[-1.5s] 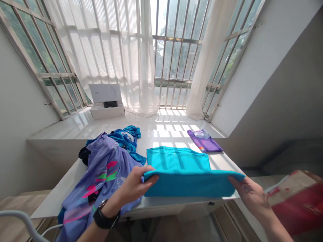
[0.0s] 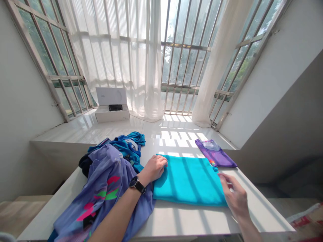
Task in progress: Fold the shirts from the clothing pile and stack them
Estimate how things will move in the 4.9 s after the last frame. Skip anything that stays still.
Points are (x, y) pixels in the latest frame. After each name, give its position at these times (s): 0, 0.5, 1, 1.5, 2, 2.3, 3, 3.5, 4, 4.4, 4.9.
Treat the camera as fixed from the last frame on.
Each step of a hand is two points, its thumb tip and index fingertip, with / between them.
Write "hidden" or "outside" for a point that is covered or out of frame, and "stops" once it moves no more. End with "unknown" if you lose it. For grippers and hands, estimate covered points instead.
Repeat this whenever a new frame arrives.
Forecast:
turquoise shirt: (188, 179) (178, 184) (177, 172) (163, 156) (164, 157) (164, 156) (163, 155) stops
left hand: (161, 165)/(167, 166) (164, 178)/(158, 176) (174, 186)/(174, 175) (166, 167)/(164, 157) (159, 188)/(162, 176) (151, 181)/(155, 174) (151, 158)/(153, 157) (156, 185)/(158, 180) (157, 166)/(157, 169) (149, 160)/(151, 157) (158, 169)/(159, 161)
right hand: (218, 175)/(215, 174) (184, 179)/(185, 177) (179, 171)/(180, 162) (168, 171)/(166, 166) (176, 171)/(173, 165) (171, 177)/(169, 167) (160, 168)/(159, 166) (165, 160)/(165, 163) (166, 161)/(163, 161) (158, 172)/(156, 170) (166, 166)/(165, 160)

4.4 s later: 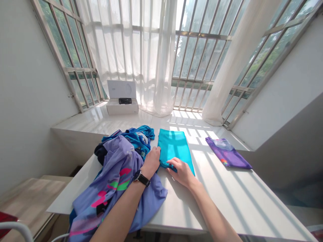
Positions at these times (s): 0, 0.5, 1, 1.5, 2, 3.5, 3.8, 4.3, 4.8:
turquoise shirt: (175, 150) (173, 149) (183, 162) (195, 171) (193, 174) (182, 159) (183, 159) (183, 157) (183, 156)
left hand: (159, 154)/(161, 152) (168, 164)/(169, 157) (182, 177)/(181, 173) (184, 176)/(179, 168) (187, 184)/(188, 184) (184, 180)/(182, 180) (184, 172)/(182, 173) (181, 171)/(184, 176) (186, 184)/(183, 180)
right hand: (169, 167)/(166, 164) (177, 162)/(175, 156) (197, 178)/(193, 170) (198, 218)/(195, 203) (224, 193)/(219, 183) (199, 180)/(195, 178) (191, 190)/(189, 186) (195, 186)/(190, 185) (197, 181)/(193, 178)

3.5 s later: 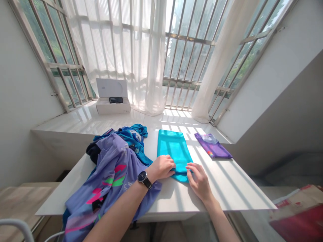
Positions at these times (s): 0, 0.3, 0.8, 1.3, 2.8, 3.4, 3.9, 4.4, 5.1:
left hand: (176, 172)/(174, 171) (175, 164)/(174, 166) (173, 163)/(176, 168) (178, 175)/(174, 172) (170, 169)/(176, 170) (172, 174)/(173, 172) (176, 174)/(175, 171) (173, 167)/(174, 167) (168, 156)/(165, 160)
right hand: (189, 170)/(185, 169) (182, 179)/(180, 176) (185, 176)/(181, 175) (187, 171)/(183, 169) (190, 169)/(188, 164) (190, 177)/(184, 174) (189, 178)/(185, 175) (183, 170)/(179, 167) (184, 157)/(186, 161)

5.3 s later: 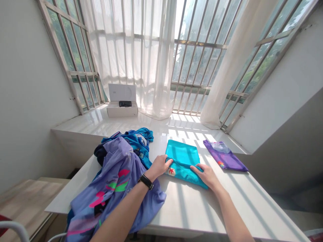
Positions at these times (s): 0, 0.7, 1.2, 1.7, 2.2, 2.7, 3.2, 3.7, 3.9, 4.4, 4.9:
turquoise shirt: (184, 162) (184, 161) (182, 158) (179, 158) (178, 159) (176, 160) (177, 160) (178, 158) (175, 154) (180, 165) (176, 159)
left hand: (172, 160)/(168, 164) (170, 159)/(166, 156) (169, 158)/(168, 159) (175, 168)/(175, 168) (180, 172)/(184, 170) (179, 175)/(182, 172) (178, 169)/(178, 169) (169, 161)/(167, 158) (176, 165)/(170, 161) (184, 188)/(184, 178) (181, 181)/(181, 176)
right hand: (191, 165)/(195, 172) (193, 167)/(201, 175) (188, 168)/(187, 168) (193, 169)/(194, 173) (187, 163)/(192, 155) (186, 164)/(191, 154) (183, 177)/(184, 159) (181, 174)/(180, 172) (194, 166)/(190, 165) (199, 161)/(197, 159) (188, 165)/(189, 157)

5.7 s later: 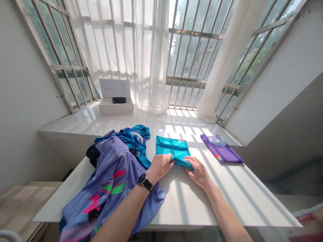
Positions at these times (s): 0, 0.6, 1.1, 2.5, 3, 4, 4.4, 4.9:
turquoise shirt: (173, 152) (177, 156) (176, 157) stops
left hand: (173, 161)/(170, 163) (166, 156)/(164, 161) (163, 154)/(160, 157) (161, 153)/(158, 154) (162, 153)/(159, 156) (163, 164)/(164, 157) (157, 169)/(161, 164) (154, 166)/(160, 162)
right hand: (187, 167)/(182, 162) (191, 157)/(192, 160) (190, 158)/(196, 167) (192, 161)/(194, 166) stops

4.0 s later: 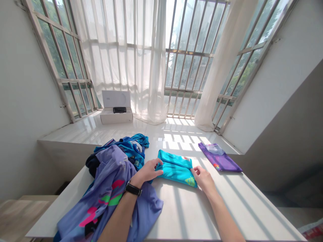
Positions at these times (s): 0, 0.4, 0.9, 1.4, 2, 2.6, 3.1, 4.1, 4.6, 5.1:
turquoise shirt: (176, 169) (176, 168) (175, 167) (174, 166) (172, 166) (176, 164) (177, 164) (176, 176) stops
left hand: (161, 172)/(163, 165) (155, 178)/(160, 173) (153, 174)/(159, 170) (156, 166)/(161, 161) (188, 195)/(181, 180) (171, 177)/(173, 176) (171, 178)/(172, 179) (172, 180)/(170, 174) (169, 176)/(172, 174) (168, 177)/(172, 175)
right hand: (192, 168)/(193, 173) (191, 168)/(193, 173) (191, 168)/(192, 173) (190, 170)/(188, 164) (187, 169)/(187, 176) (178, 181)/(177, 172) (183, 183)/(180, 182) (189, 168)/(187, 166) (187, 168)/(185, 162) unknown

